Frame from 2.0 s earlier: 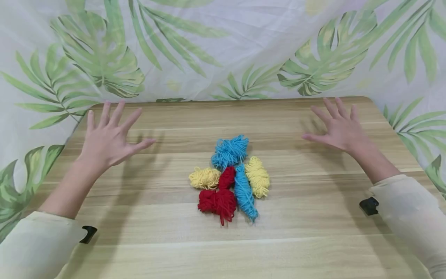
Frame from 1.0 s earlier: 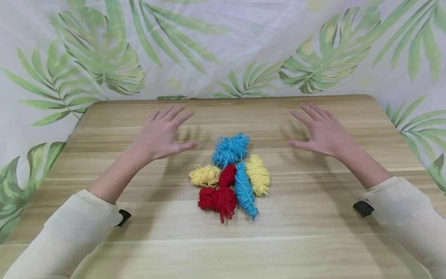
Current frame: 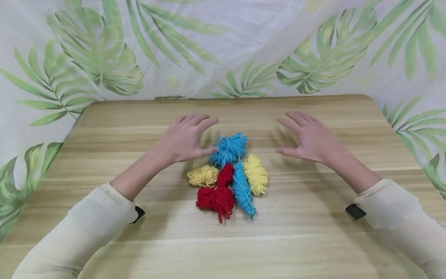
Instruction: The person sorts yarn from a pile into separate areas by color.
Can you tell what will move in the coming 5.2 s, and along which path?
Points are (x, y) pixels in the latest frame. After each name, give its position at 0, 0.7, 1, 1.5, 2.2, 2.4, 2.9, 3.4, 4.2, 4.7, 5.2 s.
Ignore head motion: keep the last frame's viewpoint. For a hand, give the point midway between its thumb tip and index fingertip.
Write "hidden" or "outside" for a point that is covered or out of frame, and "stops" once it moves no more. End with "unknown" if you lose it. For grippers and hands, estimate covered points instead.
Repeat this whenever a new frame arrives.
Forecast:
fluffy blue yarn bundle: (229, 150) (229, 150) (229, 150) (229, 150) (231, 150) (232, 150) (232, 150) (230, 148) (222, 145) (213, 143) (201, 138)
left hand: (210, 135) (219, 144) (220, 147) (221, 150) (219, 150) (219, 149) (217, 149) (215, 149) (207, 145) (198, 142) (185, 136)
right hand: (269, 134) (261, 140) (260, 142) unknown

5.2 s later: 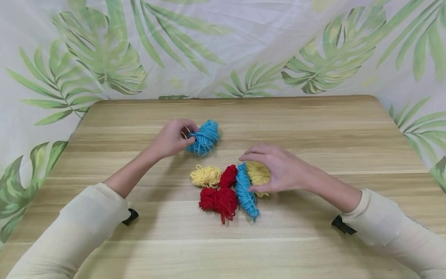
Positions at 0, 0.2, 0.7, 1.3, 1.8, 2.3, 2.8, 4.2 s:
fluffy blue yarn bundle: (204, 138) (198, 137) (186, 134) (169, 131) (159, 132) (150, 135) (146, 139) (145, 156)
left hand: (188, 136) (182, 135) (171, 132) (155, 130) (144, 130) (135, 135) (131, 139) (129, 160)
right hand: (236, 175) (234, 176) (234, 178) (234, 177) (235, 180) (233, 184) stops

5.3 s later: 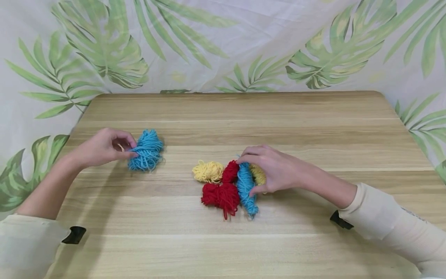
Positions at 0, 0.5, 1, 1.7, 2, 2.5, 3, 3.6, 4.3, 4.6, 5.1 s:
slim blue yarn bundle: (247, 188) (247, 188) (248, 188) (249, 180) (251, 174) (247, 170) (233, 161) (218, 153) (204, 144) (197, 144) (188, 143)
left hand: (130, 154) (128, 153) (129, 146) (129, 142) (131, 145) stops
right hand: (234, 179) (235, 172) (237, 169) (243, 161) (247, 156) (245, 149) (233, 140) (220, 132) (207, 124) (200, 125) (190, 124)

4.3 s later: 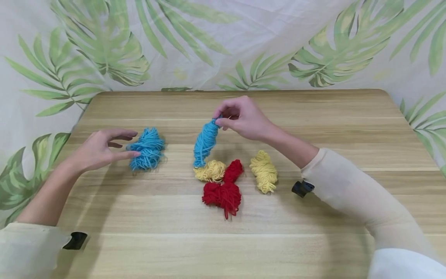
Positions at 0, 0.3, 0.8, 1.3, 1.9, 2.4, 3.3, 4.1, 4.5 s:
slim blue yarn bundle: (205, 143) (198, 143) (188, 142) (181, 140) (176, 142) (172, 143) (167, 147) stops
right hand: (208, 122) (201, 123) (191, 123) (184, 121) (178, 123) (171, 124) (167, 127) stops

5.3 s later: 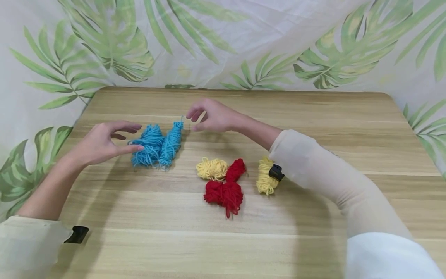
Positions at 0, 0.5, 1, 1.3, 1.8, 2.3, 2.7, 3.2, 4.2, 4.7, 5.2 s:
small yellow yarn bundle: (212, 169) (212, 169) (212, 169) (212, 169) (212, 169) (212, 169) (212, 169) (212, 169) (212, 169) (215, 166) (218, 162)
left hand: (135, 138) (140, 137) (150, 135) (158, 136) (173, 139) (192, 146) (204, 154) (209, 161) (211, 168) (212, 165) (213, 160)
right hand: (183, 125) (190, 127) (202, 132) (207, 136) (214, 139) (221, 142) (226, 145) (234, 148) (251, 153) (253, 156) (255, 157)

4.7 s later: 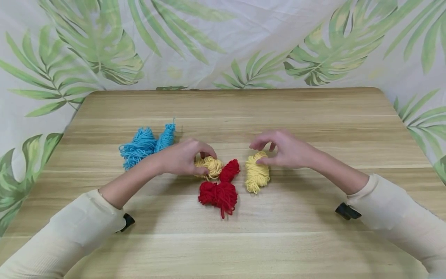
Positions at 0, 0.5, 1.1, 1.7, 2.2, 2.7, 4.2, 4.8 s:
small yellow yarn bundle: (208, 167) (211, 163) (211, 152) (213, 140) (216, 131) (217, 124) (217, 113) (217, 112)
large yellow yarn bundle: (257, 172) (257, 172) (257, 172) (257, 172) (257, 172) (259, 172) (258, 169) (258, 161)
left hand: (205, 167) (206, 161) (206, 150) (207, 138) (210, 130) (211, 123) (211, 109) (211, 107)
right hand: (246, 156) (247, 157) (247, 163) (248, 168) (249, 168) (250, 167) (254, 162) (254, 154)

